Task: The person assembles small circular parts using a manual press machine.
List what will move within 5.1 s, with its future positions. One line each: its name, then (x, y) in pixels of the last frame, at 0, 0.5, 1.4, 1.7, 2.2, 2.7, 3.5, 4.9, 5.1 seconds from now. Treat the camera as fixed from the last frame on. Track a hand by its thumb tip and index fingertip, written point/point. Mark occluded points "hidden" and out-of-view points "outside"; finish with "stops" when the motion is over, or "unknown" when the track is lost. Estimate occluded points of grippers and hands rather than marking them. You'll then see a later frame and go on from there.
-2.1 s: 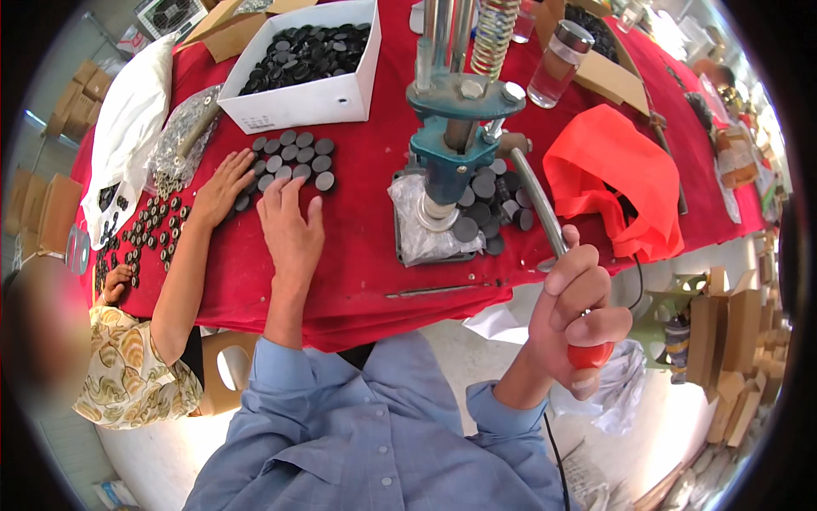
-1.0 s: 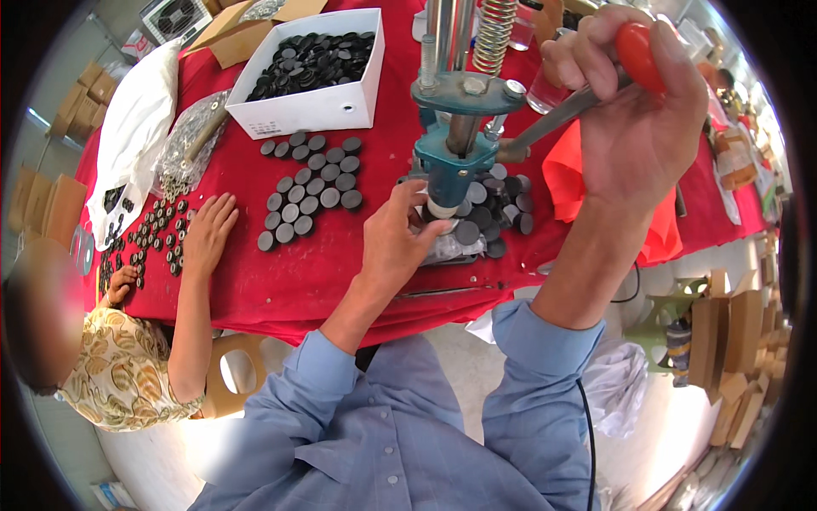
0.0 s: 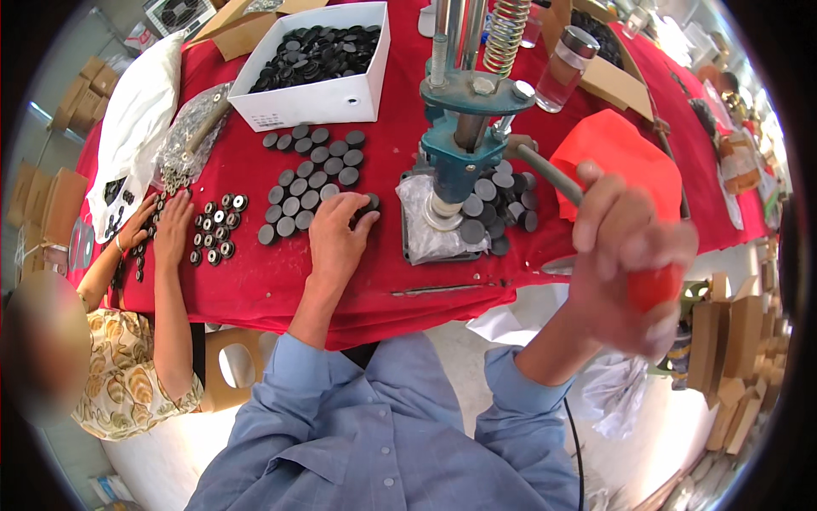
metal press lever with red knob: (582, 202) (587, 135) (588, 144) (586, 142) (586, 199) (564, 234) (594, 157) (572, 226) (585, 170)
dark round cap: (369, 203) (385, 141) (399, 185) (423, 213) hidden hidden hidden hidden hidden
dark round cap: (267, 234) (267, 234) (267, 234) (267, 234) (267, 234) (262, 236) (355, 235) hidden hidden
dark round cap: (286, 226) (286, 226) (286, 226) (286, 226) (286, 226) (286, 226) (286, 226) (299, 230) (322, 233)
left hand: (367, 218)/(362, 200) (377, 169)/(377, 140) (406, 198)/(396, 173) (445, 226)/(426, 181) (434, 223)/(410, 183) (293, 252)/(273, 233) (354, 245)/(333, 220) (314, 243)/(302, 228) (333, 241)/(320, 229)
right hand: (671, 333)/(635, 262) (740, 179)/(644, 96) (728, 171)/(644, 107) (724, 162)/(643, 101) (684, 321)/(638, 249) (598, 382)/(592, 333) (735, 223)/(662, 139) (623, 368)/(612, 309) (714, 243)/(658, 181)

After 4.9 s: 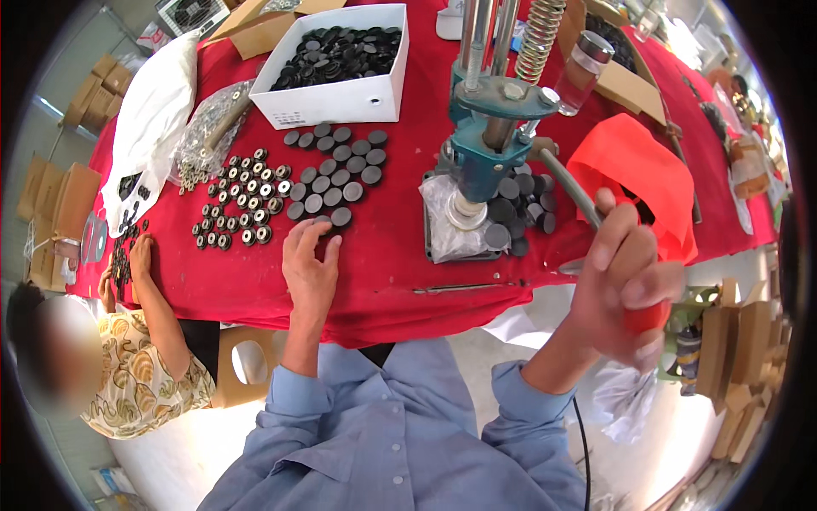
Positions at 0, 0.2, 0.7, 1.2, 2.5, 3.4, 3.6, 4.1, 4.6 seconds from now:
metal press lever with red knob: (595, 220) (607, 165) (609, 148) (583, 238) (602, 202) (614, 139) (611, 119) (596, 220) (602, 208)
dark round cap: (322, 225) (345, 229) (449, 210) hidden hidden hidden hidden hidden hidden
dark round cap: (341, 217) (341, 217) (341, 217) (366, 221) hidden hidden hidden hidden hidden
dark round cap: (352, 192) (352, 192) (352, 192) (352, 192) (352, 192) (404, 215) (453, 209) hidden hidden
dark round cap: (371, 175) (371, 175) (371, 175) (371, 175) (371, 175) (371, 175) (371, 175) (378, 182) (384, 189)
left hand: (335, 239)/(324, 224) (355, 237)/(342, 225) (473, 220)/(453, 186) (370, 226)/(365, 206) (429, 210)/(413, 174) (408, 227)/(394, 198) (463, 223)/(443, 187) (430, 197)/(413, 173) (390, 196)/(385, 174)
right hand: (644, 357)/(633, 301) (727, 233)/(674, 175) (741, 187)/(671, 120) (609, 380)/(602, 326) (681, 328)/(655, 278) (743, 161)/(675, 99) (722, 79)/(643, 70) (654, 353)/(632, 305) (674, 341)/(650, 279)

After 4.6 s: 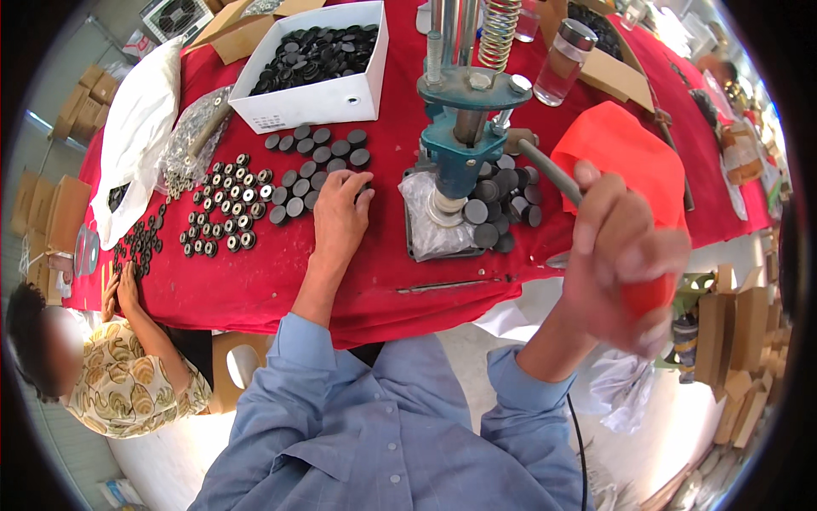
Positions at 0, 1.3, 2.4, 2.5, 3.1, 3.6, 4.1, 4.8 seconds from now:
metal press lever with red knob: (580, 199) (566, 221) (581, 158) (575, 195) (588, 125) (524, 111) stops
dark round cap: (359, 157) (369, 180) (424, 210) hidden hidden hidden hidden hidden
black round cap with metal insert: hidden hidden hidden (441, 278) (449, 279) (428, 291) (417, 278) (382, 278)
handful of dark round caps: hidden hidden hidden hidden hidden (476, 231) (491, 280) (502, 319)
left hand: (370, 196)/(364, 174) (375, 187)/(372, 166) (459, 223)/(427, 176) (444, 232)/(416, 188) (455, 301)/(466, 274) (452, 304)/(437, 277) (436, 287)/(429, 270) (486, 331)/(495, 311)
right hand: (660, 338)/(631, 273) (611, 369)/(601, 314) (713, 239)/(658, 181) (657, 332)/(630, 278) (680, 102)/(611, 53) (476, 240)/(479, 219) (457, 236)/(465, 214) (507, 318)/(509, 303)

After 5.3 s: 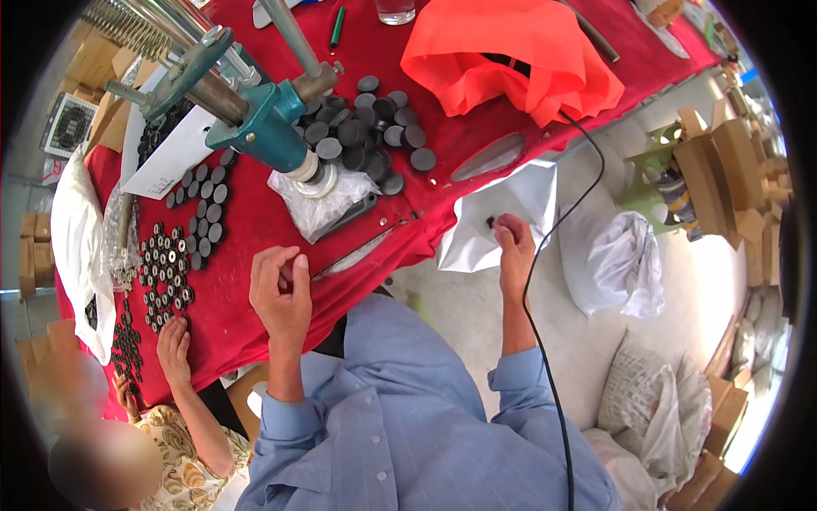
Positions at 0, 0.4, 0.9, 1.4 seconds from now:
black round cap with metal insert: (286, 278) (292, 262) (305, 260) (182, 318)
handful of dark round caps: (493, 224) (489, 231) (485, 240) hidden
left hand: (299, 257)/(297, 252) (304, 244)/(302, 243) (311, 247)/(305, 249) (269, 311)/(247, 274)
right hand: (503, 230)/(506, 216) (474, 236)/(479, 221) (436, 247)/(431, 241) (415, 267)/(416, 256)

